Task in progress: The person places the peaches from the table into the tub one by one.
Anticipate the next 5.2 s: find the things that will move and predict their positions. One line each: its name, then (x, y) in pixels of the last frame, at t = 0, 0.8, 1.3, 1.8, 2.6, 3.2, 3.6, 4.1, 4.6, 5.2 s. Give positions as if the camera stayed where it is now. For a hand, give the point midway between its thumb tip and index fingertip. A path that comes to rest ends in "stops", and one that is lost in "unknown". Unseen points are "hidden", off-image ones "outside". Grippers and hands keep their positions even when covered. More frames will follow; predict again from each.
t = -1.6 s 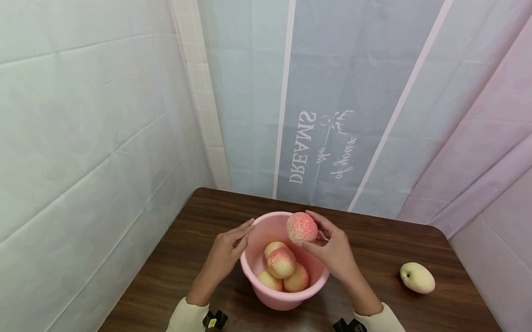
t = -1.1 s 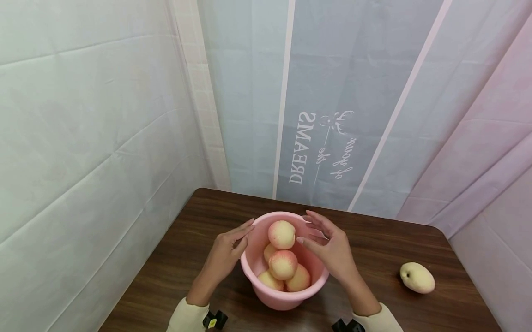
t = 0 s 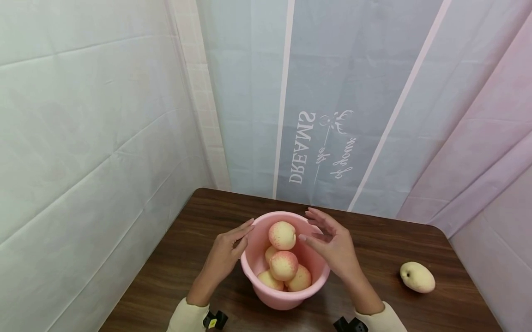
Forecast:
right hand: (309, 225) (329, 223) (339, 228) (354, 232) (381, 240) (395, 247) (403, 251) (412, 257) (421, 260) (429, 267)

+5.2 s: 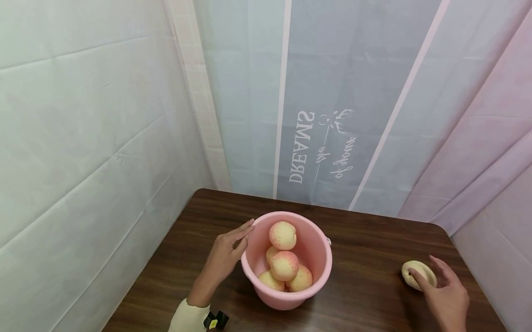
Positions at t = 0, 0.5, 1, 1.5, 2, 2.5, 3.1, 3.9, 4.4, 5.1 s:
oval pale yellow peach: (419, 275) (419, 275) (419, 275) (420, 275) (419, 275) (419, 275) (419, 276) (423, 268) (421, 261) (414, 252)
right hand: (431, 266) (432, 271) (432, 273) (432, 272) (432, 273) (431, 273) (431, 273) (434, 266) (432, 258) (421, 251)

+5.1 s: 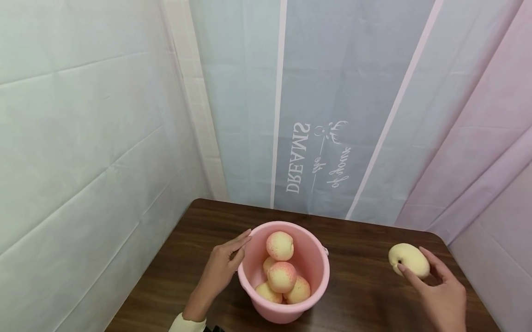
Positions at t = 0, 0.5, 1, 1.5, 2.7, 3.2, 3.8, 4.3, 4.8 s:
oval pale yellow peach: (409, 261) (398, 257) (388, 254) (374, 250) (345, 243) (330, 246) (317, 251) stops
right hand: (418, 259) (407, 255) (397, 252) (382, 248) (352, 242) (335, 244) (322, 251) stops

